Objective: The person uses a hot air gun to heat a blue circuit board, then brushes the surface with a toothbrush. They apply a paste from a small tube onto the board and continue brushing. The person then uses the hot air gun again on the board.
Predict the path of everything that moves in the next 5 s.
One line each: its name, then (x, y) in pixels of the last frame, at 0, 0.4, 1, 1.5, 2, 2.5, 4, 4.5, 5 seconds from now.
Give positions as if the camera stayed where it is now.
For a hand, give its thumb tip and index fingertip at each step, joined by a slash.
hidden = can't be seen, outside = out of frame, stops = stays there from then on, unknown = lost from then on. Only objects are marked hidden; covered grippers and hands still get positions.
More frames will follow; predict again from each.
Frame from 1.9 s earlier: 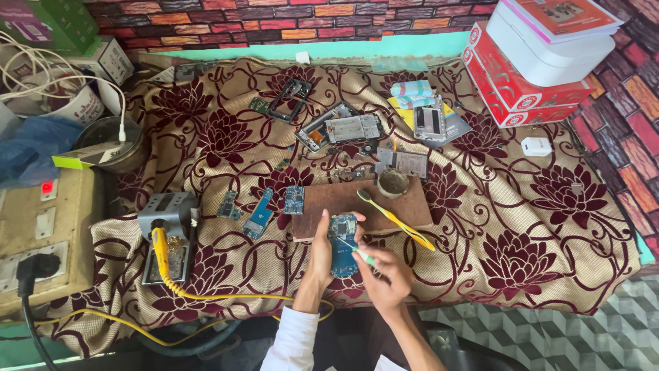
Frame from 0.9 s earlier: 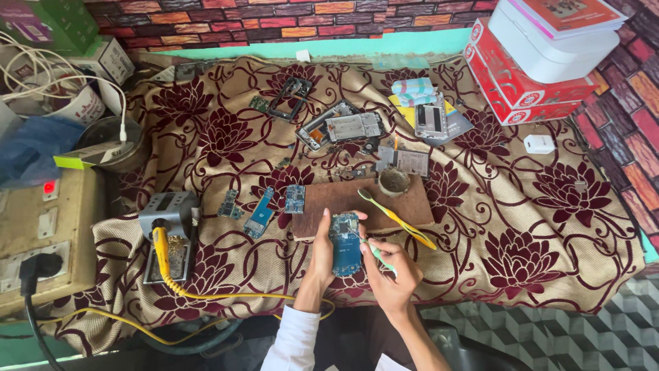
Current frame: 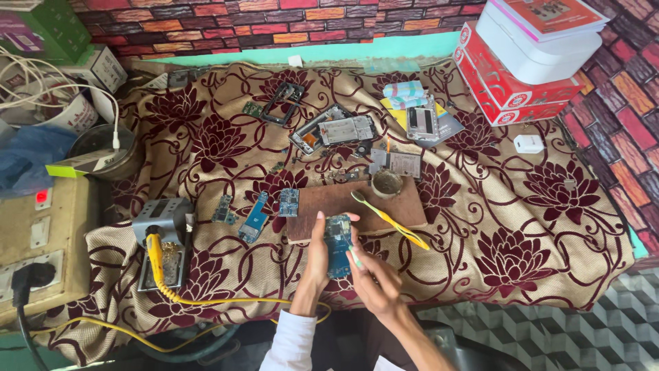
large blue circuit board: (339, 246) (339, 245) (340, 246) (341, 246) (341, 245) (342, 247) (353, 250) (347, 249) (351, 234)
small green screwdriver: (355, 258) (364, 254) (445, 203) (432, 206) stops
yellow toothbrush: (390, 221) (390, 221) (390, 221) (390, 219) (385, 235) (389, 233) (377, 247) (400, 222) (399, 216)
left hand: (320, 213)/(357, 218) (318, 212)/(355, 216) (319, 212)/(359, 217) (319, 211)/(359, 217) (319, 211)/(359, 215) (320, 211)/(363, 215) (315, 216)/(368, 208) (323, 217)/(360, 205) (343, 210)/(359, 202)
right hand: (348, 257)/(359, 263) (356, 250)/(372, 263) (440, 205)/(447, 204) (411, 222)/(413, 218) (405, 248)/(396, 236) (405, 245)/(395, 236) (397, 259)/(387, 246) (410, 229)/(408, 222) (369, 255)/(371, 237)

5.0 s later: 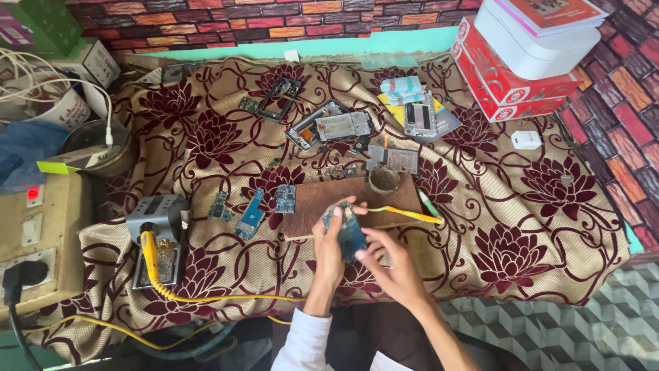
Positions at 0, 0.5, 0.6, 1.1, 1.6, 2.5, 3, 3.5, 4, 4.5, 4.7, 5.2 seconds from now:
large blue circuit board: (346, 232) (382, 190) (367, 195) (328, 202) (327, 193) (310, 188) stops
yellow toothbrush: (405, 213) (405, 213) (405, 213) (405, 213) (401, 213) (416, 223) stops
small rectangular circuit board: (285, 199) (285, 199) (285, 199) (283, 199) (344, 209) (353, 212) (346, 217) (334, 229) (354, 217) stops
yellow soldering iron: (148, 251) (148, 251) (148, 251) (148, 251) (148, 251) (148, 251) (148, 251) (148, 251) (146, 249) (143, 261) (210, 227) (440, 191)
left hand: (338, 208)/(354, 199) (312, 202)/(297, 193) (308, 201)/(285, 188) (289, 202)/(272, 185) (353, 206)/(343, 190) (330, 213)/(324, 198) (344, 227)/(336, 212) (341, 231)/(334, 215) (345, 227)/(338, 216) (344, 227)/(338, 214) (344, 225)/(336, 206) (395, 320)/(389, 290)
right hand: (364, 252)/(366, 234) (407, 203)/(402, 193) (390, 205)/(384, 196) (340, 220)/(345, 207) (407, 218)/(403, 211) (359, 223)/(356, 201) (363, 224)/(362, 211) (336, 222)/(335, 210) (159, 263)/(133, 260) (153, 284)/(156, 278) (239, 241)/(230, 227) (439, 199)/(448, 181)

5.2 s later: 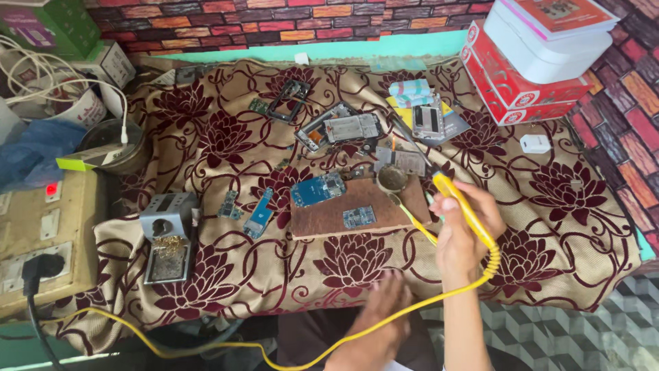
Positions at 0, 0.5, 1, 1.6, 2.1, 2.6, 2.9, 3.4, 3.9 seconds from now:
small green screwdriver: (431, 203) (431, 203) (436, 194) (320, 210) (332, 215) (333, 214) (337, 213) (327, 213) (327, 212)
yellow soldering iron: (451, 193) (530, 214) (543, 222) (509, 231) (438, 237) (439, 244) (438, 245) (445, 252) (440, 249)
left hand: (403, 322)/(397, 292) (418, 240)/(424, 230) (459, 223)/(463, 222) (309, 205)/(307, 202) (320, 214)/(321, 203) (324, 220)/(331, 204) (332, 218)/(337, 207) (333, 222)/(343, 209) (336, 222)/(342, 214)
right hand: (449, 201)/(458, 184) (537, 224)/(537, 201) (554, 238)/(555, 212) (497, 227)/(510, 221) (428, 234)/(426, 221) (423, 238)/(420, 230) (423, 237)/(420, 230) (431, 240)/(428, 238) (423, 239)/(420, 237)

